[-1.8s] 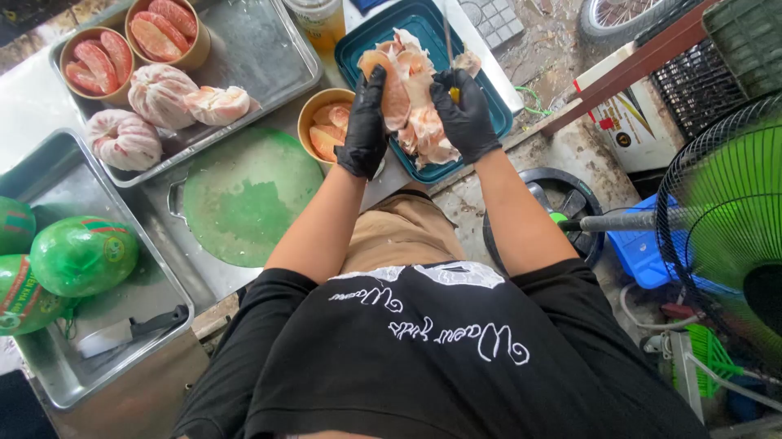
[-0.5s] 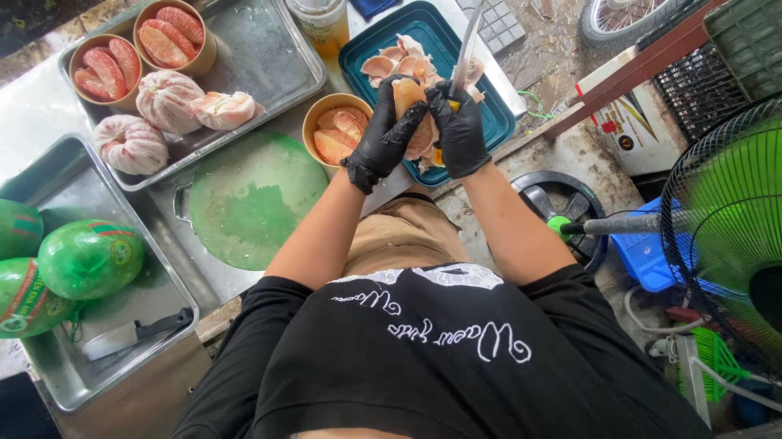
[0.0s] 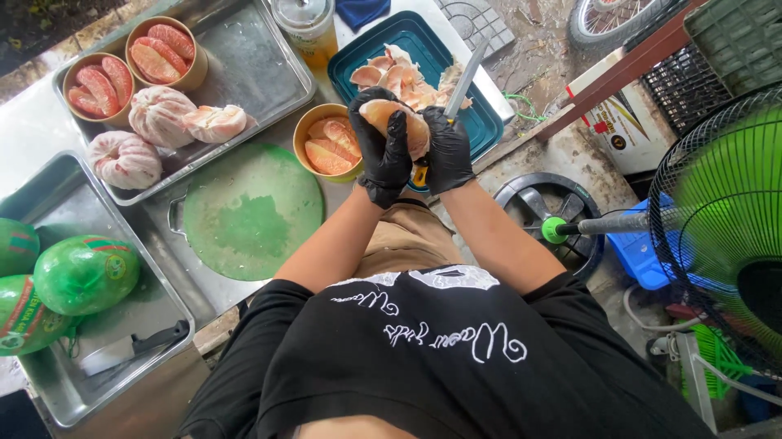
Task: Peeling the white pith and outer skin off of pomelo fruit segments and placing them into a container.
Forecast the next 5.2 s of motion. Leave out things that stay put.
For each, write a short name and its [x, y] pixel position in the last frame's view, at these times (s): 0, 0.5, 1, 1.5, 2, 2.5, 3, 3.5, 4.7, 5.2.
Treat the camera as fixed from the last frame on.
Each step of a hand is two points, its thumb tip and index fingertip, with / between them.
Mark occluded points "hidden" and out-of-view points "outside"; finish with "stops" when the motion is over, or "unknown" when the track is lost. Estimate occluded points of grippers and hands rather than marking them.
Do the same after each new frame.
yellow-handled knife: [455, 102] [414, 93] [399, 100] [393, 94] [398, 80] [433, 83] [449, 94] [441, 109] [435, 139] [435, 139]
pomelo wedge: [396, 123] [349, 76] [362, 98] [368, 104] [371, 103] [380, 107] [380, 103] [380, 114] [389, 95] [394, 106]
left hand: [401, 116]/[381, 97] [334, 69]/[324, 61] [377, 93]/[348, 80] [379, 100]/[359, 79] [379, 103]/[361, 79] [374, 102]/[383, 92] [370, 97]/[386, 90] [370, 101]/[391, 109] [377, 103]/[385, 87] [383, 109]/[384, 89]
right hand: [431, 112]/[425, 115] [441, 89]/[432, 93] [410, 127]/[429, 81] [406, 123]/[424, 74] [411, 118]/[412, 86] [440, 93]/[434, 82] [437, 111]/[436, 89] [423, 110]/[425, 104] [403, 91]/[403, 56] [409, 86]/[399, 70]

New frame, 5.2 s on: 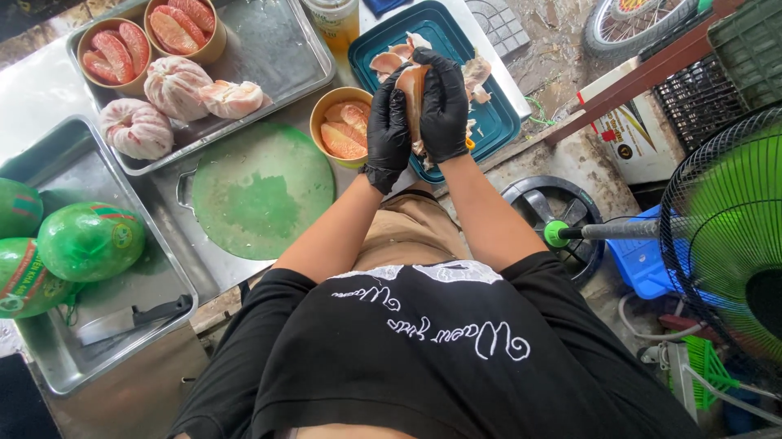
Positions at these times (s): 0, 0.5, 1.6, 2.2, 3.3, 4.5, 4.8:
pomelo wedge: [412, 93] [389, 95] [258, 165] [255, 179] [261, 180] [358, 115] [350, 119]
peeled pomelo segment: hidden [413, 109] [355, 132] [359, 115] [351, 119] [380, 119] [366, 115]
left hand: [400, 95]/[403, 75] [389, 85]/[394, 72] [238, 145]/[244, 134] [239, 161]/[242, 155] [248, 159]/[254, 156] [359, 131]/[355, 105] [352, 137]/[340, 112]
right hand: [430, 74]/[421, 56] [420, 76]/[414, 57] [343, 117]/[333, 110] [361, 90]/[354, 82] [354, 114]/[348, 103] [372, 103]/[374, 95] [359, 107]/[367, 96]

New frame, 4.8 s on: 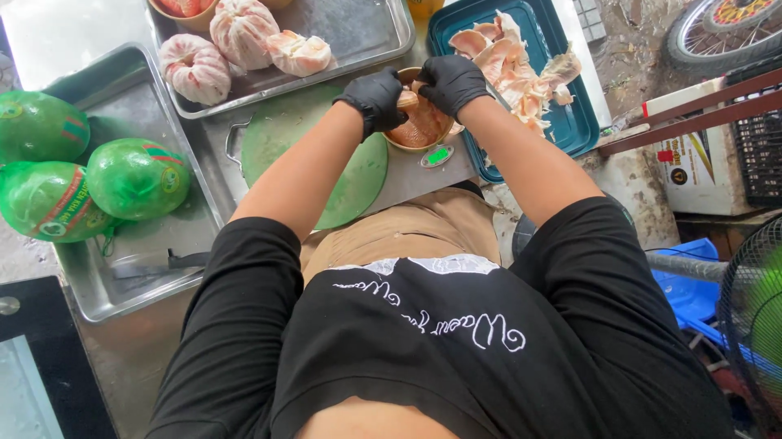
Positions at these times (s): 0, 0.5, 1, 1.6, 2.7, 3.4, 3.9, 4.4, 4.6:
pomelo wedge: [404, 100] [394, 108] [345, 108] [337, 135] [482, 99] [467, 91] [460, 66] [456, 86] [463, 83]
peeled pomelo segment: [425, 100] [416, 97] [406, 94] [400, 97] [407, 95] [407, 95] [407, 95] hidden hidden
pomelo membrane piece: hidden hidden hidden hidden hidden [490, 92] [500, 72] [555, 74] [498, 67]
left hand: [403, 119]/[396, 90] [395, 127]/[397, 97] [360, 118]/[356, 100] [312, 126]/[330, 117] [476, 114]/[489, 71] [455, 59]/[481, 56] [437, 42]/[449, 23] [463, 46]/[483, 64] [465, 48]/[484, 57]
right hand: [416, 90]/[426, 80] [413, 84]/[413, 76] [442, 112]/[450, 101] [412, 94]/[397, 83] [495, 105]/[497, 104] [504, 88]/[498, 85] [477, 86]/[482, 111] [527, 92]/[527, 94] [509, 78]/[530, 85]

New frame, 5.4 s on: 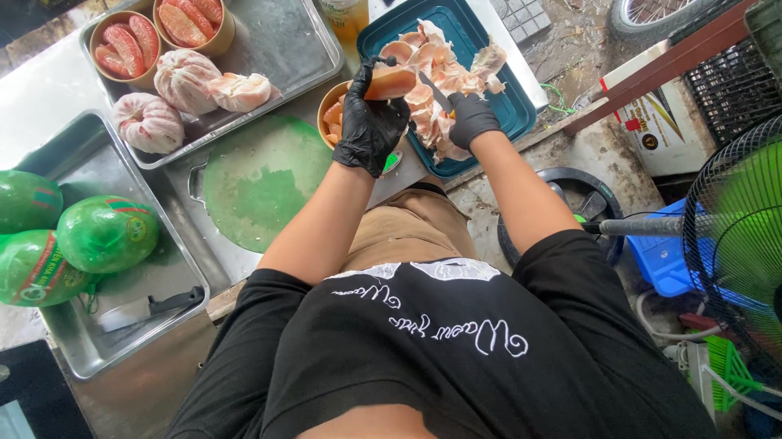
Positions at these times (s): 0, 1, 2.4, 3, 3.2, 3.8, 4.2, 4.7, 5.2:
yellow-handled knife: [442, 100] [446, 82] [464, 88] [484, 84] [472, 91] [491, 105] stops
pomelo wedge: [389, 83] [422, 100] [425, 104] [423, 105] [422, 98] [430, 98] stops
left hand: [367, 69]/[376, 61] [434, 104]/[427, 75] [430, 108]/[419, 75] [413, 102]/[427, 87] [420, 101]/[412, 75] [433, 111]/[424, 73] [433, 111]/[427, 73] [431, 107]/[420, 69] [432, 104]/[421, 73]
right hand: [456, 128]/[452, 103] [457, 108]/[470, 67] [456, 102]/[459, 84] [472, 93]/[483, 85] [460, 103]/[467, 69] [434, 123]/[442, 75] [438, 123]/[446, 72] [435, 124]/[448, 72] [456, 103]/[456, 71]

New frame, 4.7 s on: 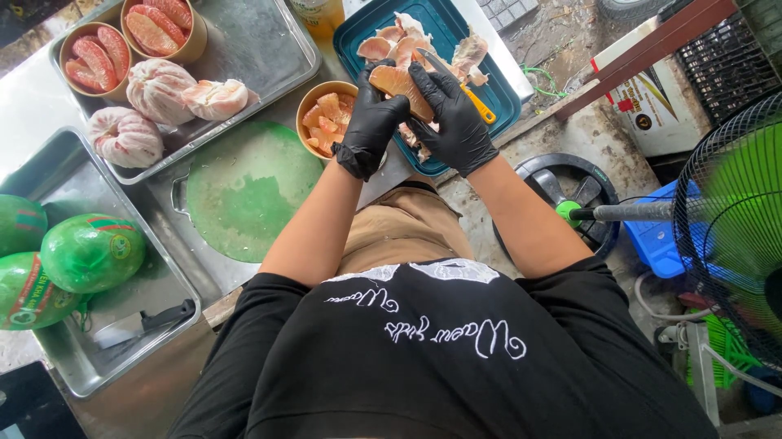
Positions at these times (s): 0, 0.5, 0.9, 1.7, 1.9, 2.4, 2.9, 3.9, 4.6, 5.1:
pomelo wedge: [401, 89] [407, 89] [412, 89] [418, 91] [412, 88] [364, 97] [262, 130] [297, 136] [377, 81] [405, 57]
peeled pomelo segment: hidden hidden hidden [437, 92] [431, 90] [381, 101] [342, 99] [340, 108] stops
left hand: [404, 101]/[390, 62] [406, 97]/[392, 66] [424, 111]/[414, 72] [410, 102]/[411, 70] [402, 96]/[405, 73] [357, 91]/[368, 80] [247, 127]/[257, 111] [280, 132]/[296, 116] [378, 76]/[388, 64] [400, 65]/[409, 48]
right hand: [406, 118]/[413, 63] [429, 94]/[427, 62] [416, 96]/[412, 74] [449, 67]/[430, 56] [449, 59]/[427, 51] [401, 55]/[386, 53] [365, 70]/[372, 68] [366, 81]/[369, 70] [380, 102]/[380, 94] [408, 83]/[406, 75]

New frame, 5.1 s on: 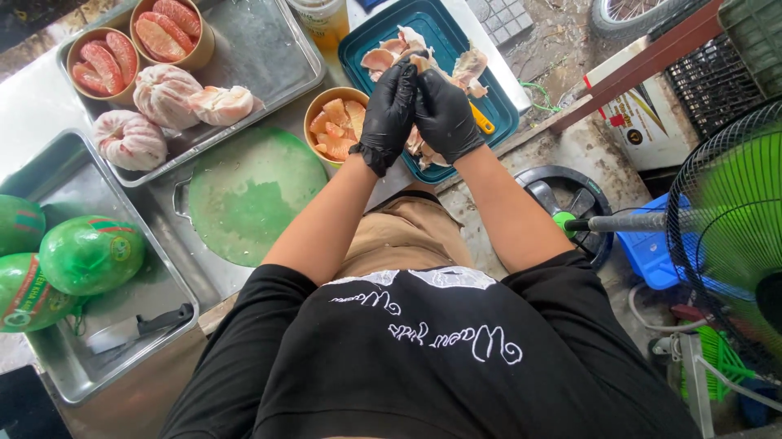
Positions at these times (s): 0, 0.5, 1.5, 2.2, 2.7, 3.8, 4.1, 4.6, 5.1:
pomelo wedge: [415, 66] [400, 85] [419, 96] [419, 79] [419, 74] [406, 86] [409, 73] [391, 90] [403, 88]
pomelo membrane piece: hidden [429, 84] hidden hidden hidden [426, 90] [422, 78] [500, 28] hidden
left hand: [411, 74]/[419, 57] [388, 54]/[412, 50] [418, 105]/[404, 51] [407, 60]/[417, 36] [408, 65]/[418, 41] [388, 48]/[421, 48] [384, 50]/[411, 47] [384, 50]/[407, 72] [397, 66]/[413, 80]
right hand: [418, 91]/[416, 83] [446, 72]/[441, 57] [431, 105]/[427, 72] [429, 92]/[426, 82] [421, 94]/[422, 84] [446, 80]/[435, 80] [417, 93]/[416, 83] [501, 42]/[491, 50] [417, 81]/[417, 64]

